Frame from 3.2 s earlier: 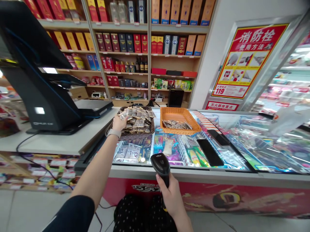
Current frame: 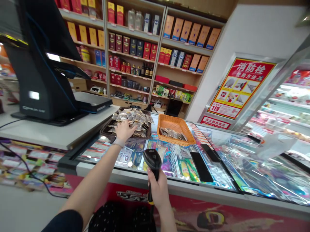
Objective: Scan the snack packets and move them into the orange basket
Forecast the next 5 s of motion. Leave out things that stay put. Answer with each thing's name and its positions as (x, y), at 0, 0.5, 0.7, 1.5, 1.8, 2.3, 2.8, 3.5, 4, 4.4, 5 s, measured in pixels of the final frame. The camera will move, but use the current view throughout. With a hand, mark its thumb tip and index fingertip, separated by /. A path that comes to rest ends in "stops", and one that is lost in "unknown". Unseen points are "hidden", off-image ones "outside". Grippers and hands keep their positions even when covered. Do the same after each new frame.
black handheld barcode scanner: (161, 170) (140, 163) (145, 165) (152, 175) (152, 175) (178, 175) (183, 177) (164, 172) (150, 168) (150, 170) (159, 169)
small clear snack packet: hidden (132, 127) (136, 133) (146, 151) (146, 150) (171, 131) (172, 134) hidden hidden hidden hidden
small clear snack packet: hidden hidden hidden hidden hidden hidden hidden (131, 121) (140, 140) (142, 146) (142, 144)
left hand: (137, 126)/(130, 122) (132, 128)/(133, 127) (131, 135)/(134, 131) (140, 158)/(141, 153) (140, 158)/(141, 153) (169, 135)/(169, 132) (174, 135)/(174, 133) (134, 122)/(131, 119) (136, 146)/(135, 141) (139, 152)/(138, 147) (141, 150)/(138, 145)

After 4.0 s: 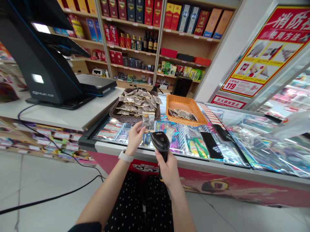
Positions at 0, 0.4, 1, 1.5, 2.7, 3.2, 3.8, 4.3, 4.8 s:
black handheld barcode scanner: (161, 146) (161, 149) (170, 147) (194, 153) (167, 151) (167, 152) (169, 151) (166, 152) (175, 150)
small clear snack packet: (148, 121) (151, 126) (151, 125) (183, 111) hidden hidden hidden hidden hidden
small clear snack packet: hidden hidden hidden hidden hidden (130, 108) (152, 125) (152, 129) (158, 127)
left hand: (146, 127)/(144, 122) (149, 132)/(147, 127) (150, 130)/(147, 126) (183, 111)/(184, 111) (137, 109)/(128, 103) (134, 109)/(128, 106) (150, 129)/(146, 118) (151, 134)/(148, 126) (156, 129)/(154, 123)
right hand: (157, 151)/(156, 150) (156, 152)/(156, 151) (166, 150)/(164, 151) (190, 154)/(188, 161) (164, 156)/(161, 156) (164, 157)/(161, 156) (165, 157)/(162, 156) (162, 157)/(160, 158) (172, 153)/(169, 156)

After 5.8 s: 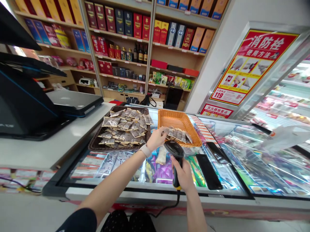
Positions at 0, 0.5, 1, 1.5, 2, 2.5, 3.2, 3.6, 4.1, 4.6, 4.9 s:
black handheld barcode scanner: (178, 162) (174, 152) (165, 155) (161, 160) (162, 179) (159, 177) (190, 170) (194, 176) (178, 148) stops
small clear snack packet: hidden hidden (136, 121) (139, 133) (139, 147) (139, 148) (173, 130) (172, 131) hidden hidden hidden
left hand: (165, 133)/(169, 130) (144, 126)/(145, 122) (136, 124)/(133, 117) (132, 132)/(137, 128) (133, 147)/(137, 142) (133, 148)/(136, 142) (168, 129)/(171, 124) (171, 129)/(169, 121) (141, 127)/(143, 123) (150, 118)/(145, 121) (151, 118)/(149, 121)

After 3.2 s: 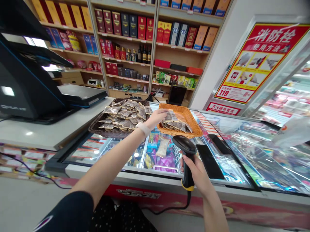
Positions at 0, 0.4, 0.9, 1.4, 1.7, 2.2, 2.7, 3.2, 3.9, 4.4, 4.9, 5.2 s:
black handheld barcode scanner: (186, 153) (190, 158) (175, 132) (174, 132) (175, 132) (171, 138) (171, 139) (174, 135) (174, 134) (172, 136) stops
small clear snack packet: (148, 110) (148, 110) (148, 110) (148, 110) (148, 107) (146, 117) (147, 119) (165, 110) hidden hidden hidden hidden
small clear snack packet: hidden hidden hidden hidden hidden hidden hidden hidden hidden (142, 110) (150, 111) (155, 114)
left hand: (166, 115)/(169, 112) (170, 119)/(168, 112) (139, 114)/(142, 112) (149, 109)/(145, 111) (150, 108)/(148, 110) (147, 118)/(141, 121) (148, 121)/(142, 123) (165, 109)/(162, 110) (148, 107)/(148, 108) (145, 113)/(139, 116) (147, 110)/(144, 117) (152, 118)/(151, 117)
right hand: (183, 155)/(181, 158) (186, 161)/(186, 167) (172, 134)/(172, 137) (173, 133)/(171, 136) (174, 135)/(172, 138) (170, 141)/(169, 148) (169, 141)/(170, 150) (173, 137)/(171, 143) (172, 136)/(171, 141) (170, 139)/(170, 144) (170, 140)/(171, 144) (168, 141)/(168, 143)

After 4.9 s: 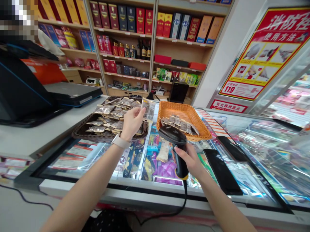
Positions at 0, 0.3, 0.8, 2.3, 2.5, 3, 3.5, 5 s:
black handheld barcode scanner: (176, 142) (174, 142) (175, 143) (182, 136) (180, 138) (174, 141) (175, 142) (172, 147)
small clear snack packet: (148, 110) (154, 113) (152, 115) hidden hidden hidden hidden hidden
small clear snack packet: hidden hidden hidden hidden hidden hidden (128, 116) (149, 119)
left hand: (144, 109)/(141, 117) (151, 118)/(150, 117) (149, 119)/(145, 119) (167, 109)/(169, 109) (142, 109)/(143, 110) (137, 123)/(127, 112) (130, 121)/(126, 114) (147, 123)/(140, 109)
right hand: (174, 147)/(175, 152) (172, 148)/(171, 151) (172, 148)/(173, 155) (179, 136)/(177, 144) (178, 139)/(176, 147) (172, 144)/(172, 151) (172, 145)/(172, 152) (168, 152)/(171, 158)

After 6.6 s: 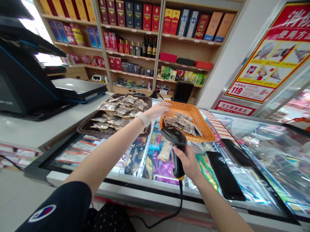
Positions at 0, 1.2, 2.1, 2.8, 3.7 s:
black handheld barcode scanner: (176, 143) (170, 152) (172, 153) (177, 147) (176, 149)
small clear snack packet: hidden (142, 121) (145, 118) (174, 119) hidden
left hand: (171, 110)/(172, 107) (137, 121)/(131, 130) (139, 122)/(140, 128) (174, 117)/(175, 116) (133, 125)/(124, 121)
right hand: (173, 147)/(172, 150) (166, 165)/(167, 160) (167, 164)/(168, 161) (171, 155)/(171, 150) (170, 156)/(171, 156)

